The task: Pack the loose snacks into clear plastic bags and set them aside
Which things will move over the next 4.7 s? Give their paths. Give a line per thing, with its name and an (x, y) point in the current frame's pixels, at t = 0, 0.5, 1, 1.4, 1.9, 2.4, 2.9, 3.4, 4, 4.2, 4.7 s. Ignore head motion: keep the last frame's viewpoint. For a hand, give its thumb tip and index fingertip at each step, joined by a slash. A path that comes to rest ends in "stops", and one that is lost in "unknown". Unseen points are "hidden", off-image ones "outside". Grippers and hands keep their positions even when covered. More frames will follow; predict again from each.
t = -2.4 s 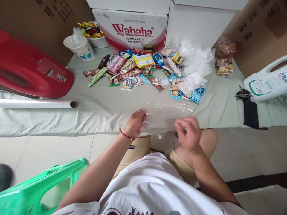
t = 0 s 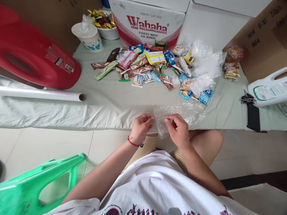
clear plastic wrap sheet: (178, 116) (177, 118) (174, 120) (170, 120) (167, 121) (162, 121) (163, 121) (149, 124) (152, 115) (150, 111) (157, 113)
left hand: (157, 116)/(153, 118) (157, 123)/(157, 123) (155, 124)/(151, 120) (153, 121)/(153, 122) (148, 120)/(146, 121) unknown
right hand: (167, 119)/(165, 121) (156, 111)/(156, 114) (156, 113)/(157, 117) (153, 114)/(158, 118) (151, 120)/(154, 120) (158, 127)/(158, 127) (183, 131)/(179, 126) (158, 112)/(158, 113) (170, 103)/(172, 104) (175, 103)/(178, 105) (175, 101)/(177, 98)

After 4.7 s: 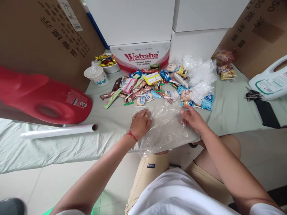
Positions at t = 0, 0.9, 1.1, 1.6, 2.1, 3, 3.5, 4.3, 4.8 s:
clear plastic wrap sheet: (164, 130) (156, 127) stops
pink snack packet: (129, 85) (129, 85) (129, 85) (129, 87) (133, 85) (156, 141) (152, 123) (156, 129) (156, 129)
yellow and white snack packet: (152, 78) (152, 78) (152, 78) (152, 78) (152, 78) (152, 78) (152, 78) (151, 80) (154, 121)
left hand: (151, 118)/(152, 115) (138, 119)/(139, 110) (140, 120)/(140, 110) stops
right hand: (178, 114)/(180, 110) (167, 106)/(169, 107) (136, 89)/(128, 86) (136, 85)/(130, 82) (137, 93)/(131, 81) (159, 149)/(153, 133) (152, 132)/(152, 117) (155, 85)/(148, 74) (156, 130)/(153, 114)

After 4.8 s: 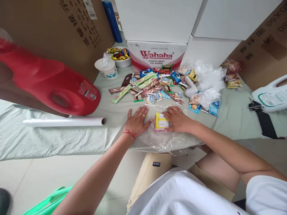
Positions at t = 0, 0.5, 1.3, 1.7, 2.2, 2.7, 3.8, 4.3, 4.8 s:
clear plastic wrap sheet: (166, 128) (166, 128) (171, 128) (167, 129) (170, 129) (167, 128) (164, 121) stops
left hand: (151, 119)/(149, 108) (144, 116)/(144, 107) (154, 145)/(171, 135) (145, 128)/(142, 130) (145, 145)/(164, 140) (144, 137)/(146, 136) (140, 128)/(139, 132) (132, 121)/(133, 127) (147, 117)/(144, 120)
right hand: (165, 130)/(162, 114) (161, 150)/(166, 140) (155, 150)/(149, 147) (161, 148)/(151, 144) (157, 150)/(145, 148) (171, 153)/(166, 138) (185, 113)/(183, 110) (161, 131)/(156, 124) (160, 131)/(157, 123)

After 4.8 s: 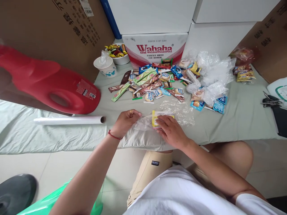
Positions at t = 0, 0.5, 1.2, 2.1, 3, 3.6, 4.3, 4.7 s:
clear plastic wrap sheet: (162, 118) (158, 122) (161, 120) (164, 126) (164, 125) (154, 128) (159, 130) (167, 121)
yellow and white snack packet: (161, 119) (161, 119) (161, 119) (165, 126) (164, 126) (153, 126) (161, 127) (169, 121)
left hand: (143, 116)/(142, 118) (131, 116)/(129, 121) (150, 104)/(149, 107) (154, 124)/(153, 127) (164, 134)/(168, 130) (159, 135)/(164, 134) (157, 127)/(153, 129) (166, 131)/(166, 123)
right hand: (157, 130)/(155, 121) (156, 124)/(152, 118) (156, 130)/(153, 123) (161, 130)/(152, 127) (188, 110)/(188, 115) (163, 121)/(162, 123) (161, 134)/(159, 123) (168, 141)/(160, 129)

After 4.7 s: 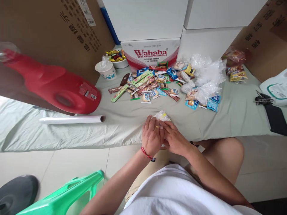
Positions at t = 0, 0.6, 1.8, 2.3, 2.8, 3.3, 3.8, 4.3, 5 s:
clear plastic wrap sheet: (161, 118) (162, 118) (232, 112) (236, 92) (240, 73) stops
pink snack packet: hidden hidden (232, 112) (236, 92) (240, 73) stops
yellow and white snack packet: (162, 117) (161, 117) (220, 114) hidden hidden hidden hidden hidden hidden
crumpled clear plastic wrap: (187, 87) (187, 87) (187, 87) (187, 87) (187, 87) (183, 85) (174, 103) (175, 99) (176, 106)
left hand: (160, 127)/(161, 121) (166, 132)/(163, 118) (186, 120)/(187, 112) unknown
right hand: (163, 138)/(155, 126) (183, 143)/(175, 141) (238, 106)/(234, 106) unknown

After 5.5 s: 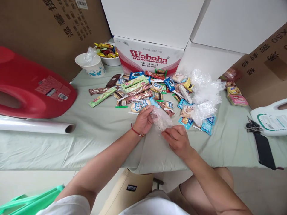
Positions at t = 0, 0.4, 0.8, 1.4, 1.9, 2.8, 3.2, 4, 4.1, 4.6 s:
crumpled clear plastic wrap: (162, 119) (164, 123) (170, 119) (172, 119) (170, 115) (173, 114) (174, 114) (174, 116) (173, 118) (164, 119)
left hand: (155, 107)/(153, 109) (160, 110)/(158, 115) (170, 127)/(167, 118) (167, 121)/(162, 120) (157, 108)/(153, 112) (155, 106)/(154, 111) (165, 118)/(162, 113) (151, 102)/(150, 113) (153, 104)/(153, 115) (155, 108)/(156, 118)
right hand: (166, 136)/(158, 134) (177, 124)/(176, 119) (180, 119)/(179, 121) (178, 122)/(179, 119) (189, 117)/(188, 119) (195, 113)/(195, 116) (188, 116)/(188, 119) (204, 113)/(202, 114) (198, 115)/(199, 111) (171, 115)/(169, 105)

